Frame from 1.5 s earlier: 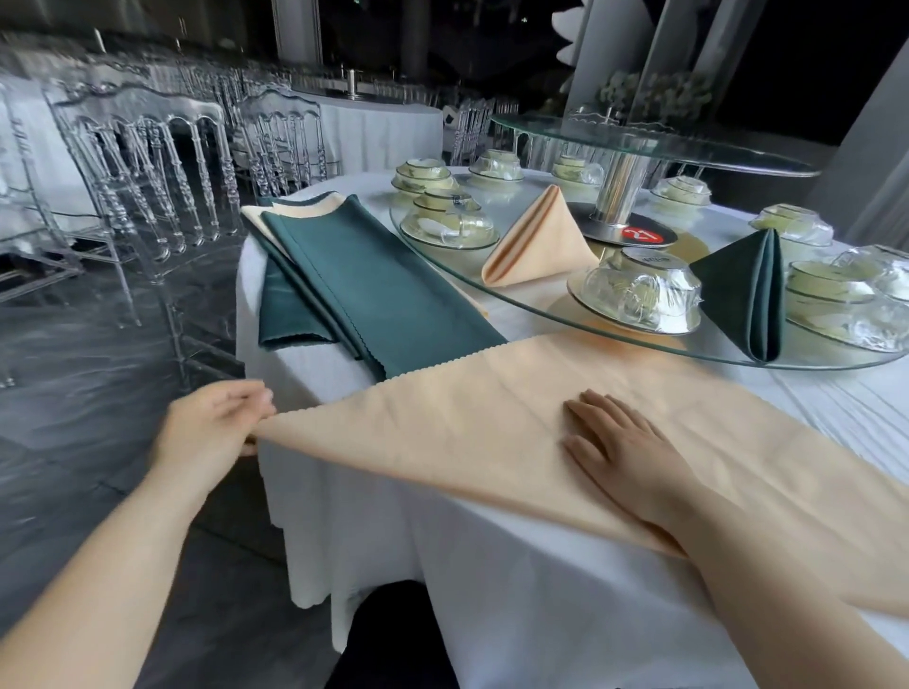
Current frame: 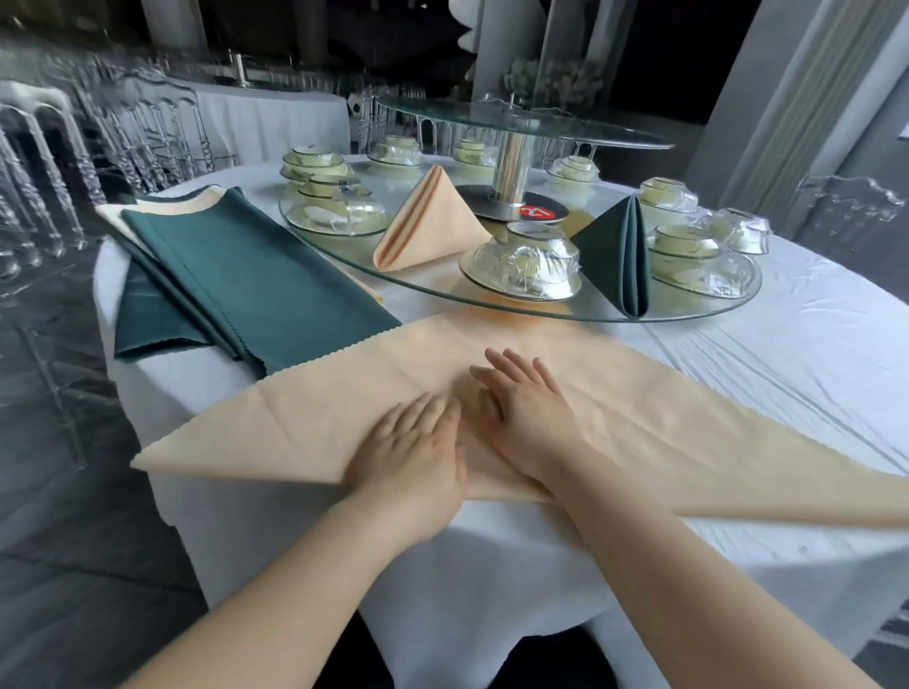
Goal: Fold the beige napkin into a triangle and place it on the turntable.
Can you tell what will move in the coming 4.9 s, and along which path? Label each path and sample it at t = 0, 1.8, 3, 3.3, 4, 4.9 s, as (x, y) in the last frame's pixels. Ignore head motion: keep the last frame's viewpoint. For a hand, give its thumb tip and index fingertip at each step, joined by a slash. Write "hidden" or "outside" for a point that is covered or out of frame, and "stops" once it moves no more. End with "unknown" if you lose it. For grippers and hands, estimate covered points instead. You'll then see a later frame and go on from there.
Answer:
beige cloth napkin: (497, 419) (586, 488) (478, 444) (477, 448) stops
left hand: (460, 422)/(461, 366) (485, 529)/(525, 539) (539, 448)/(566, 387) (593, 458)/(560, 501) (596, 533)/(606, 426) (171, 432)/(201, 433)

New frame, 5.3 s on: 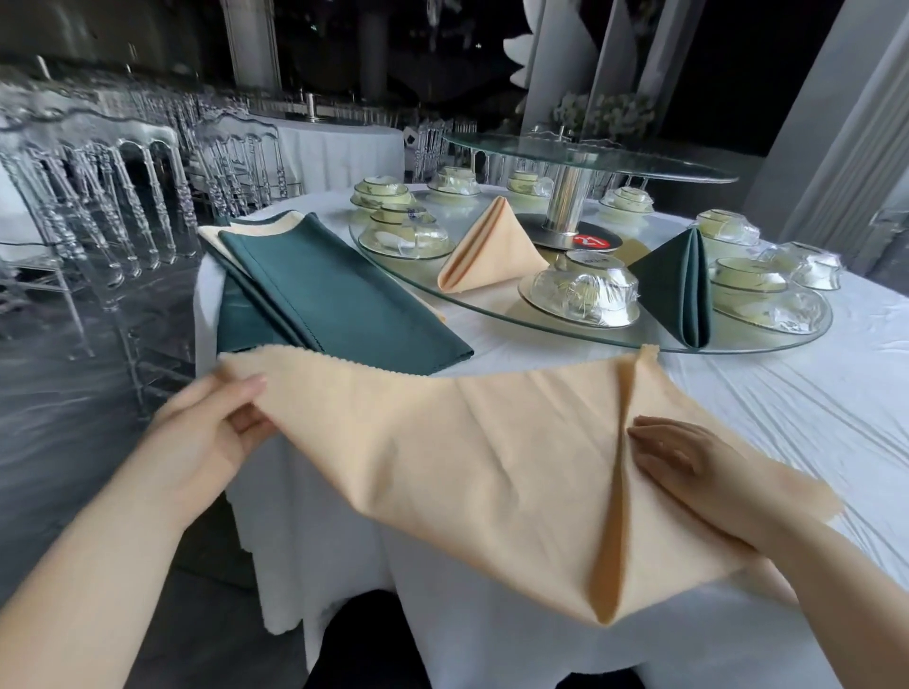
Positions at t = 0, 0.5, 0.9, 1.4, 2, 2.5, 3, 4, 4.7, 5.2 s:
beige cloth napkin: (540, 469) (608, 479) (623, 482) (616, 485) (616, 475) (615, 475) (615, 461) (627, 462) (613, 456) (617, 462)
left hand: (264, 378)/(286, 357) (625, 329)/(636, 329) (603, 342)/(608, 348) (617, 348)/(623, 328) (641, 482)/(623, 414) (622, 466)/(624, 409) (671, 542)/(666, 459) (658, 520)/(640, 438) (509, 385)/(498, 351) (561, 607)/(616, 525)
right hand: (631, 450)/(616, 425) (647, 435)/(631, 426) (663, 435)/(629, 421) (649, 435)/(631, 425) (624, 398)/(644, 418) (617, 394)/(617, 409) (629, 430)/(611, 412) (652, 448)/(615, 417) (621, 449)/(576, 422) (665, 453)/(647, 425)

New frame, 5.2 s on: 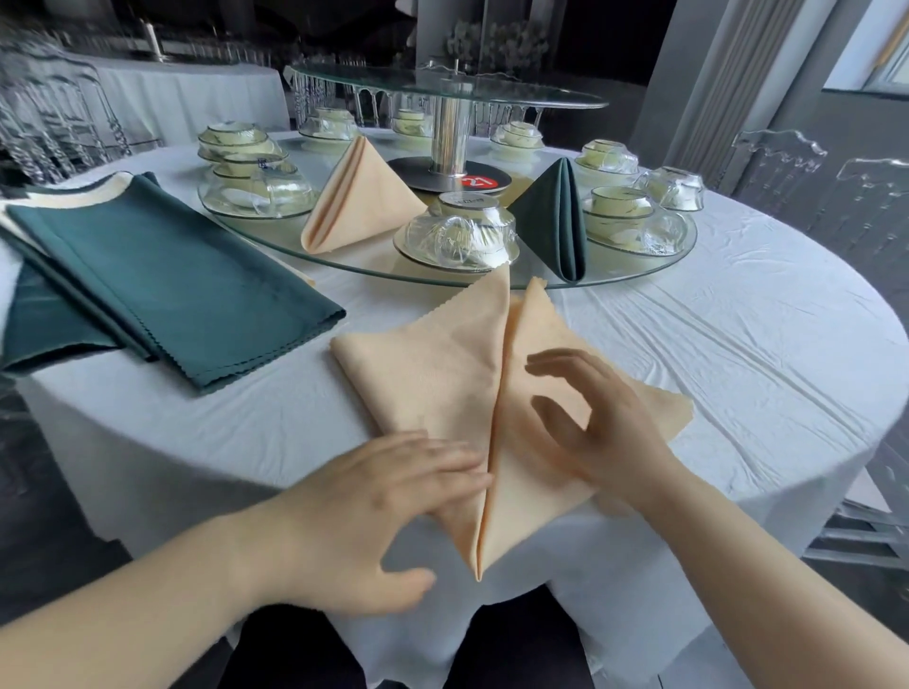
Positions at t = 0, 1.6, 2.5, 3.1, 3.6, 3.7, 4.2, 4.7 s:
beige cloth napkin: (490, 412) (476, 439) (488, 393) (488, 380) (489, 420) (489, 420) (499, 419) (496, 423)
left hand: (434, 574)/(487, 478) (490, 315)/(488, 329) (382, 369)/(383, 359) (356, 345)/(348, 338) (328, 355)/(358, 341) (325, 357)/(358, 344) (512, 349)/(500, 309) (512, 402)/(493, 342)
right hand: (532, 396)/(518, 369) (518, 318)/(516, 336) (557, 331)/(556, 322) (605, 360)/(611, 348) (637, 374)/(618, 373) (639, 371)/(621, 374) (528, 347)/(515, 320) (517, 376)/(524, 343)

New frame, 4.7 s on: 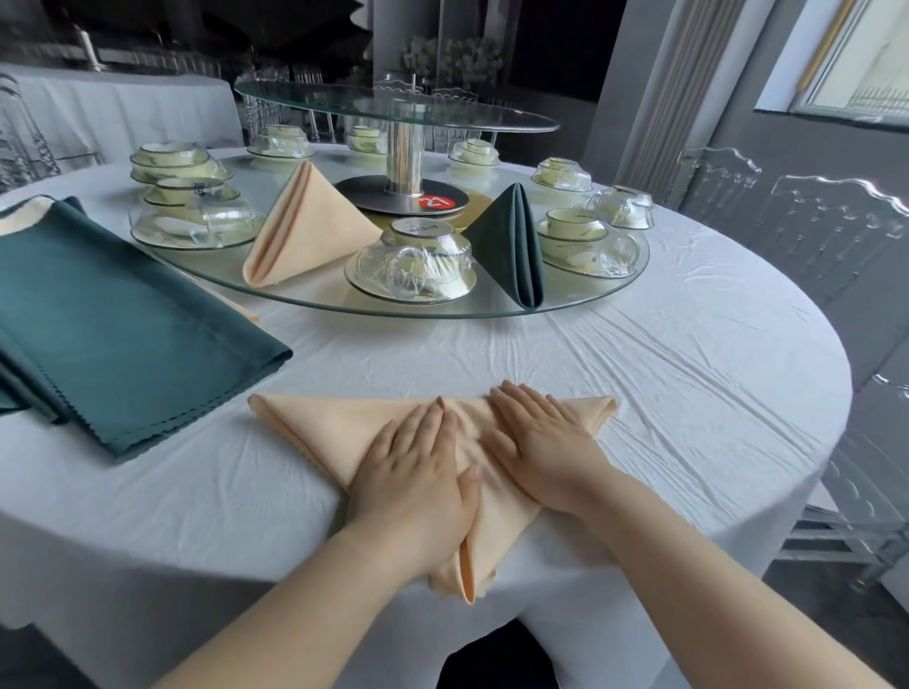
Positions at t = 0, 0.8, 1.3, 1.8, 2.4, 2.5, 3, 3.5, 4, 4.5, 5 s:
beige cloth napkin: (457, 466) (454, 463) (437, 469) (447, 464) (435, 370) (420, 286) (414, 436) (421, 439) (420, 440) (424, 436) (410, 433)
left hand: (472, 447)/(450, 381) (447, 416)/(427, 359) (328, 414)/(289, 370) (326, 387)/(328, 367) (331, 318)/(324, 325) (295, 226)/(302, 242) (351, 481)/(343, 464) (433, 458)/(439, 414) (434, 449)/(438, 438) (431, 467)/(423, 449) (430, 466)/(417, 379)
right hand: (477, 416)/(484, 377) (439, 425)/(418, 376) (430, 423)/(414, 385) (478, 394)/(469, 359) (508, 322)/(527, 318) (512, 247)/(529, 255) (480, 494)/(462, 440) (418, 352)/(410, 324) (411, 353)/(412, 353) (418, 348)/(437, 350) (407, 411)/(396, 384)

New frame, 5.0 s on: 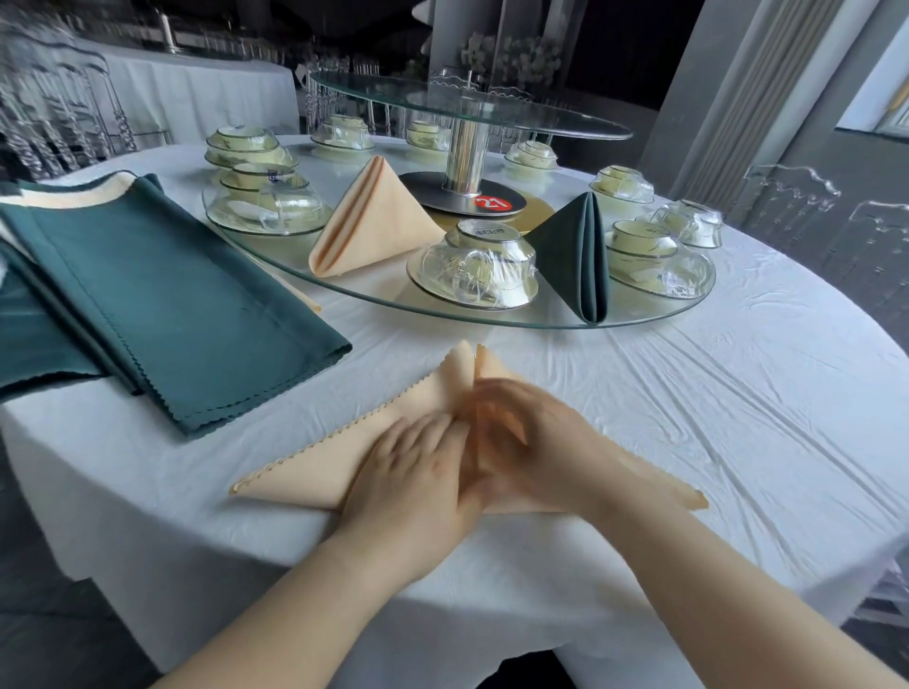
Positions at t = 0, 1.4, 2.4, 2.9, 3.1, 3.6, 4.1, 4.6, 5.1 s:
beige cloth napkin: (472, 443) (577, 463) (552, 443) (548, 465) (533, 457) (547, 452) (535, 415) (593, 362) (555, 398)
left hand: (499, 484)/(479, 388) (663, 381)/(652, 391) (594, 431)/(623, 422) (573, 430)/(552, 379) (500, 381)/(484, 344) (475, 443)/(523, 434) (506, 455)/(534, 440) (556, 335)/(547, 340) (520, 342)/(522, 328)
right hand: (472, 421)/(458, 391) (616, 479)/(626, 419) (631, 440)/(608, 415) (652, 474)/(589, 405) (665, 475)/(587, 406) (588, 482)/(586, 438) (560, 439)/(546, 436) (603, 319)/(597, 280) (607, 346)/(591, 333)

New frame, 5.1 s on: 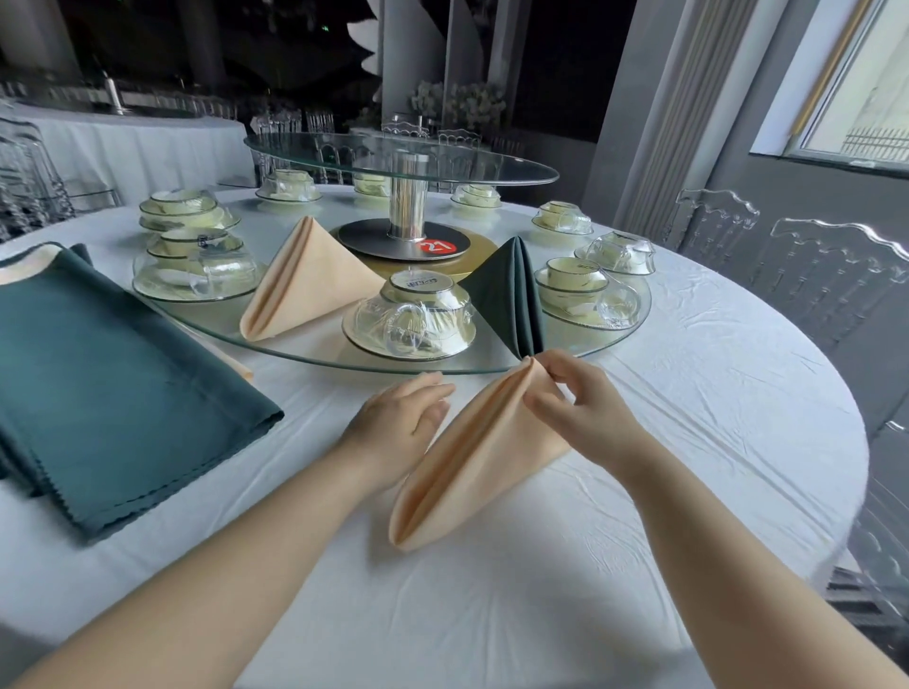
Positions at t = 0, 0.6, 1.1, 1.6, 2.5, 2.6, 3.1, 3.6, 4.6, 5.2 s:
beige cloth napkin: (483, 455) (482, 452) (483, 452) (486, 461) (468, 474) (479, 470) (557, 338) (522, 296) (502, 283) (504, 285)
left hand: (447, 398)/(456, 378) (423, 399)/(417, 352) (343, 373)/(333, 346) (402, 374)/(404, 353) (399, 387)/(403, 364) (395, 387)/(398, 365) (418, 393)/(416, 351) (417, 403)/(414, 383) (421, 412)/(413, 402) (409, 403)/(421, 355)
right hand: (527, 397)/(513, 383) (521, 391)/(512, 379) (521, 391)/(521, 367) (535, 388)/(522, 377) (488, 372)/(490, 362) (502, 371)/(495, 360) (587, 264)/(560, 252) (534, 234)/(516, 226) (505, 313)/(527, 315) (518, 322)/(538, 326)

